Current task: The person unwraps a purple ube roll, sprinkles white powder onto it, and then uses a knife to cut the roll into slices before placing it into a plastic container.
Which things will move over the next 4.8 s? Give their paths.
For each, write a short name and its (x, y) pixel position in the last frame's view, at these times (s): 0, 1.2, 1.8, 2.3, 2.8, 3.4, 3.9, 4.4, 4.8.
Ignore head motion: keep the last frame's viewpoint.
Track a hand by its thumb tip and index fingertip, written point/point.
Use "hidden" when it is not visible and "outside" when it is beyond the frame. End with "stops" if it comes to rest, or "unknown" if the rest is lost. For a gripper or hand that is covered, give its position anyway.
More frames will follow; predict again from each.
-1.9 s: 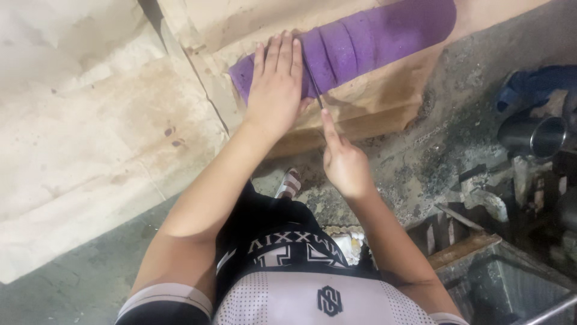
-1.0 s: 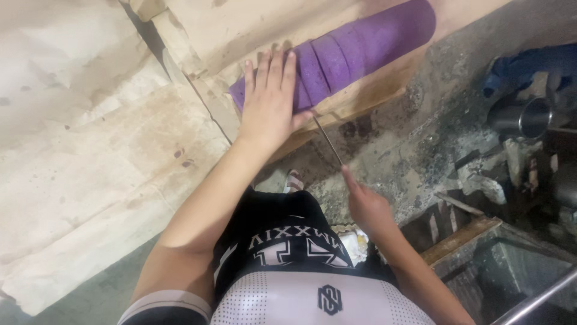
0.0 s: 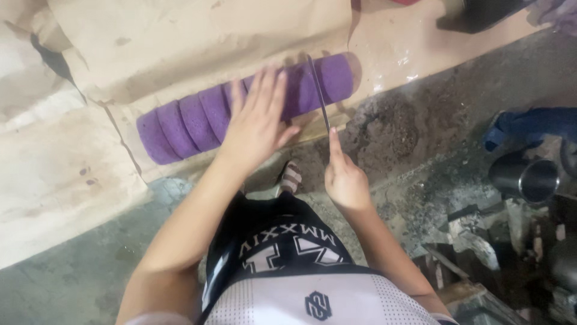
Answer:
knife with green and yellow handle: (328, 125) (318, 110) (320, 129) (303, 118) (296, 103) (335, 162) (321, 118) (313, 120) (319, 128)
left hand: (297, 129)/(276, 70) (310, 112)/(333, 71) (297, 121)/(284, 43) (292, 110)/(275, 45) (282, 82)/(277, 46) (295, 119)/(280, 54) (304, 116)/(295, 58) (305, 121)/(329, 78) (308, 115)/(330, 75)
right hand: (332, 165)/(336, 128) (325, 148)/(324, 112) (333, 176)/(329, 144) (314, 164)/(315, 124) (312, 141)/(312, 105) (337, 201)/(335, 170) (325, 160)/(328, 128) (321, 161)/(322, 125) (326, 170)/(324, 135)

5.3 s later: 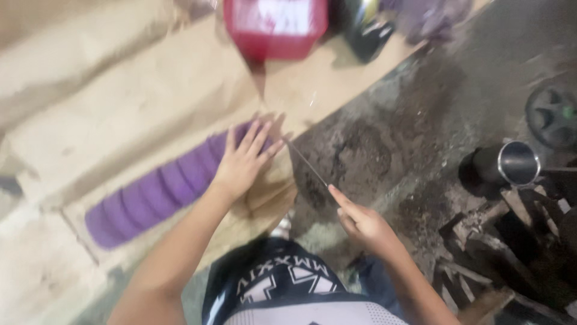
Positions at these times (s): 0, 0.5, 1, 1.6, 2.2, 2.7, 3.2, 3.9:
knife with green and yellow handle: (322, 181) (389, 49) outside outside hidden hidden hidden hidden
red plastic tub: (274, 18) (274, 18) (274, 18) (274, 18) outside outside stops
left hand: (261, 162)/(280, 137) (264, 99)/(272, 64) (247, 15)/outside (236, 89)/(221, 82) (213, 136)/(193, 131) (223, 126)/(189, 115) (209, 140)/(184, 132) (190, 151)/(178, 146)
right hand: (340, 215)/(334, 185) (390, 81)/(393, 51) outside outside outside (265, 31)/(264, 34) (247, 60)/(244, 62) (263, 46)/(258, 46)

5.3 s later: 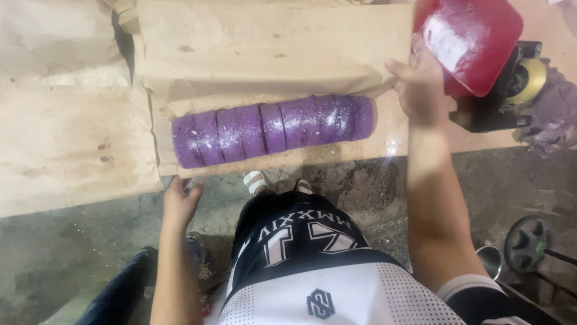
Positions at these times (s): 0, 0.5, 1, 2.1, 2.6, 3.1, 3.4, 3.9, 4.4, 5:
red plastic tub: (469, 43) (469, 43) (469, 43) (469, 43) (469, 43) (409, 92) (394, 77) (374, 67) (370, 72) (371, 89)
red lid with Ube Royale label: hidden hidden hidden hidden (567, 143) (488, 108) (394, 66) (371, 63) (367, 68) (366, 86)
brown paper sheet: (275, 54) (250, 121) (255, 24) (189, 77) stops
left hand: (202, 182)/(191, 172) (148, 111)/(68, 75) (133, 49)/(128, 46) (330, 68)/(327, 42) (340, 69)/(354, 35) (308, 64)/(315, 44) (319, 40)/(311, 24) (330, 32)/(319, 11) (323, 29)/(319, 27) (376, 102)/(364, 49)
right hand: (393, 63)/(408, 36) (361, 134)/(351, 132) (390, 42)/(396, 24) (561, 192)/(557, 191) (550, 166)/(544, 172) unknown

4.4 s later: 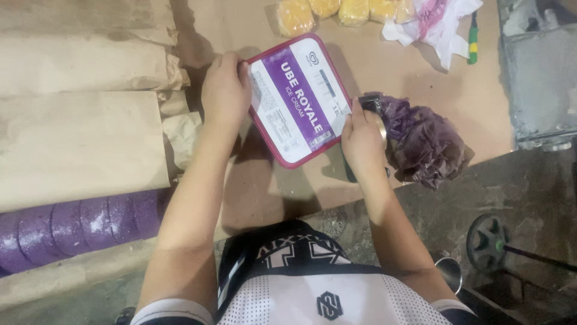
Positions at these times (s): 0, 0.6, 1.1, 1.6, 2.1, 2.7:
red plastic tub: (296, 103) (289, 119) (296, 119) (372, 165) (398, 151) (398, 151)
red lid with Ube Royale label: (296, 99) (300, 117) (312, 120) (384, 166) (404, 141) (404, 141)
large crumpled pale purple paper: (431, 147) (431, 147) (431, 147) (431, 147) (394, 174) (404, 187)
small crumpled dark purple paper: (389, 113) (389, 113) (389, 113) (389, 113) (368, 136) (387, 156)
left hand: (244, 64)/(240, 63) (315, 132)/(291, 80) (322, 132)/(301, 83) (391, 175)/(400, 131) (426, 169)/(409, 146) (368, 209)/(352, 195)
right hand: (348, 118)/(355, 98) (333, 54)/(324, 61) (339, 124)/(335, 117) (427, 202)/(470, 188) (420, 206)/(451, 184) (422, 187)/(427, 174)

